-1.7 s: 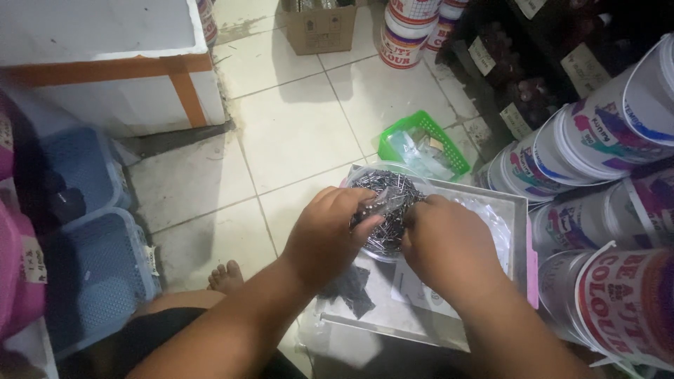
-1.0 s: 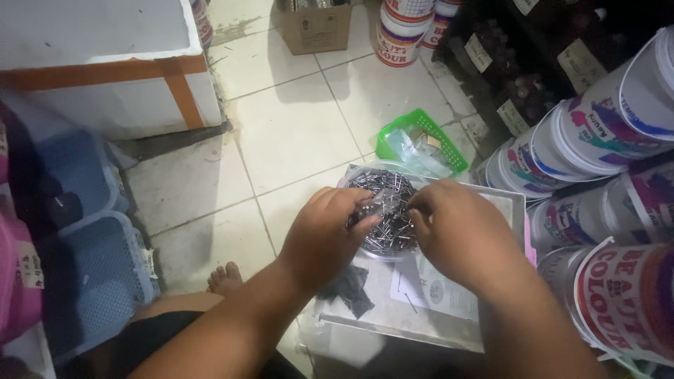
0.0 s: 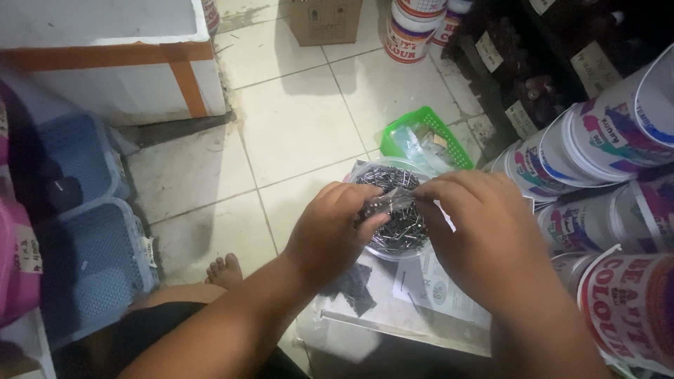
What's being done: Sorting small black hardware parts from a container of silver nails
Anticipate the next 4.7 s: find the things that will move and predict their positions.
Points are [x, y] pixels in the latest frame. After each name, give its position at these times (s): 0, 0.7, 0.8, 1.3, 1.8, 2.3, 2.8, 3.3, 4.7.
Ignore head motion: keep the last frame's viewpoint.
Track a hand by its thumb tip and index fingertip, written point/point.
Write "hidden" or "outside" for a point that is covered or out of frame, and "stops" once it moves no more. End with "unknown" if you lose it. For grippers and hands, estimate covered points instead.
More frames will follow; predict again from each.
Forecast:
left hand: [384, 218]/[378, 194] [379, 220]/[379, 195] [380, 220]/[377, 194] [374, 225]/[379, 199] [381, 210]/[375, 186] [390, 223]/[385, 189] [388, 206]/[383, 216] [387, 221]/[389, 194] [382, 209]/[371, 205]
right hand: [419, 201]/[418, 197] [423, 214]/[410, 194] [417, 211]/[410, 187] [410, 216]/[397, 197] [395, 227]/[392, 189] [396, 224]/[399, 203] [390, 225]/[392, 208] [393, 212]/[389, 206] [391, 238]/[407, 223]

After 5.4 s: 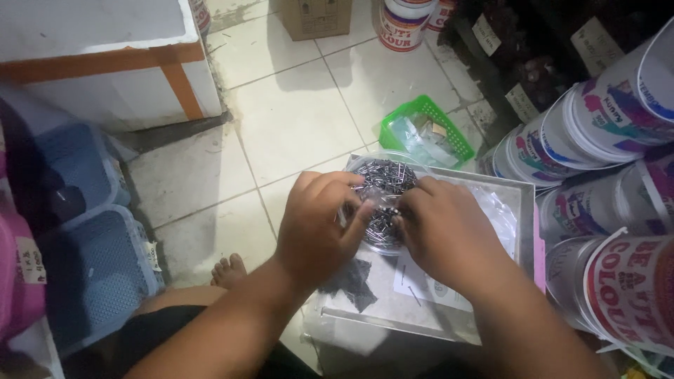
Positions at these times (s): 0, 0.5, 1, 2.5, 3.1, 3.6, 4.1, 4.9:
small clear plastic bag of nails: [369, 206] [367, 208] [364, 203] [385, 193] [396, 194] [403, 191] [401, 191] [394, 188]
left hand: [372, 198]/[357, 211] [381, 206]/[366, 199] [385, 198]/[382, 194] [377, 217]/[383, 165] [370, 218]/[396, 170] [373, 204]/[398, 167] [375, 206]/[397, 170] [369, 209]/[395, 169]
right hand: [405, 221]/[406, 209] [402, 209]/[402, 195] [398, 209]/[399, 196] [429, 205]/[425, 188] [433, 214]/[431, 202] [435, 208]/[432, 189] [437, 202]/[421, 182] [414, 193]/[407, 174]

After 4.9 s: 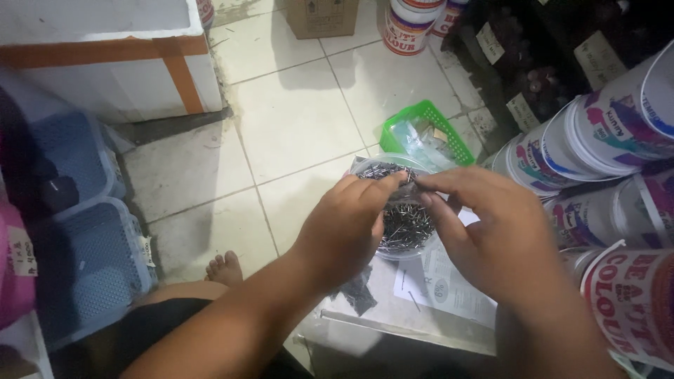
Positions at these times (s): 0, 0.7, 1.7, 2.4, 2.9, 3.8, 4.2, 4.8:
small clear plastic bag of nails: [402, 193] [382, 203] [377, 199] [366, 195] [371, 203] [377, 203] [379, 205] [386, 202]
left hand: [375, 212]/[403, 173] [383, 222]/[394, 167] [384, 220]/[386, 173] [372, 210]/[372, 181] [382, 201]/[376, 186] [385, 205]/[378, 187] [389, 210]/[392, 190] [384, 214]/[392, 186]
right hand: [424, 199]/[417, 179] [399, 205]/[397, 198] [395, 227]/[388, 192] [390, 237]/[402, 189] [390, 229]/[401, 212] [398, 223]/[406, 221] [407, 217]/[403, 212] [431, 197]/[427, 182]

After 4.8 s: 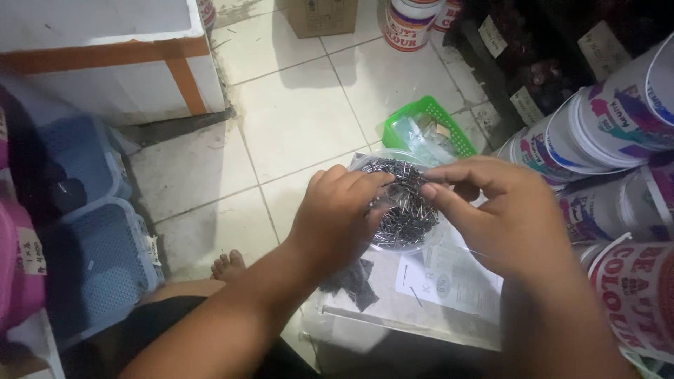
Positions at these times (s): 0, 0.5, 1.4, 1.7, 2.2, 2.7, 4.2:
left hand: [382, 209]/[389, 180] [373, 214]/[391, 181] [371, 216]/[392, 177] [376, 209]/[385, 175] [381, 220]/[391, 165] [386, 205]/[381, 183] [381, 200]/[380, 192]
right hand: [427, 190]/[424, 175] [419, 200]/[418, 184] [408, 202]/[405, 181] [427, 188]/[419, 169] [400, 200]/[390, 194] [396, 195]/[392, 193] [395, 201]/[389, 187]

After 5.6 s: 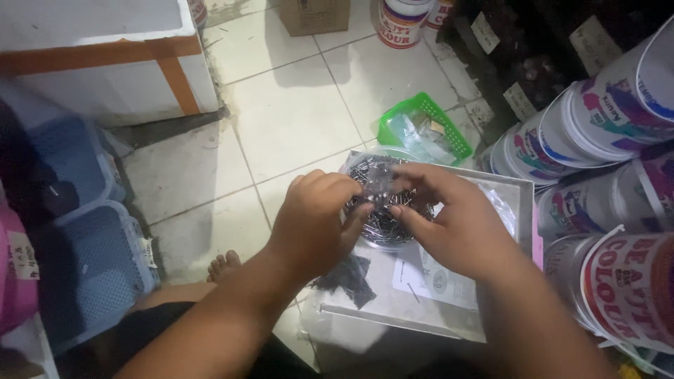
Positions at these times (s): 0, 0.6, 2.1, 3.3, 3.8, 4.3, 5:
small clear plastic bag of nails: [375, 189] [374, 196] [382, 201] [388, 186] [386, 189] [369, 193] [372, 198]
left hand: [371, 208]/[358, 205] [381, 206]/[375, 189] [383, 209]/[374, 197] [379, 204]/[379, 175] [375, 201]/[380, 169] [376, 199]/[374, 182] [365, 205]/[373, 187]
right hand: [395, 212]/[392, 170] [418, 231]/[404, 208] [421, 201]/[418, 193] [427, 177]/[433, 159] [414, 184]/[404, 165] [411, 217]/[406, 193] [401, 233]/[399, 224]

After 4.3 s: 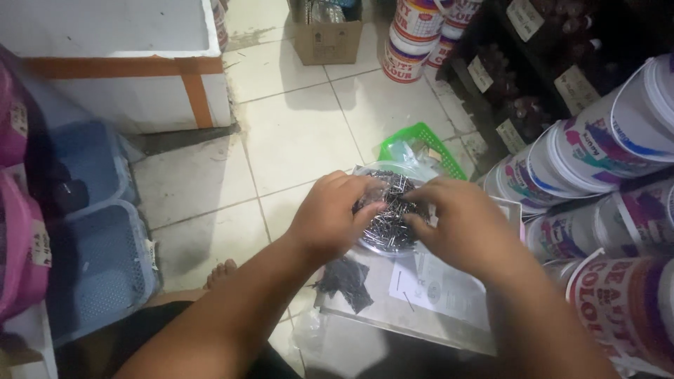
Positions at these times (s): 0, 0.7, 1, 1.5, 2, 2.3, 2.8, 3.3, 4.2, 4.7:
small clear plastic bag of nails: [375, 196] [378, 200] [378, 199] [384, 204] [380, 202] [376, 200] [387, 200] [397, 205] [399, 201] [396, 197]
left hand: [382, 201]/[380, 187] [372, 206]/[380, 190] [368, 208]/[378, 189] [373, 207]/[382, 189] [368, 214]/[382, 188] [378, 211]/[382, 190] [394, 231]/[384, 187] [383, 222]/[391, 213] [382, 217]/[381, 186] [366, 204]/[375, 183]
right hand: [413, 218]/[409, 197] [402, 235]/[400, 227] [400, 221]/[407, 216] [430, 192]/[429, 182] [402, 200]/[403, 198] [421, 207]/[405, 174] [399, 195]/[407, 201] [394, 230]/[388, 194] [409, 192]/[404, 186] [407, 179]/[406, 177]

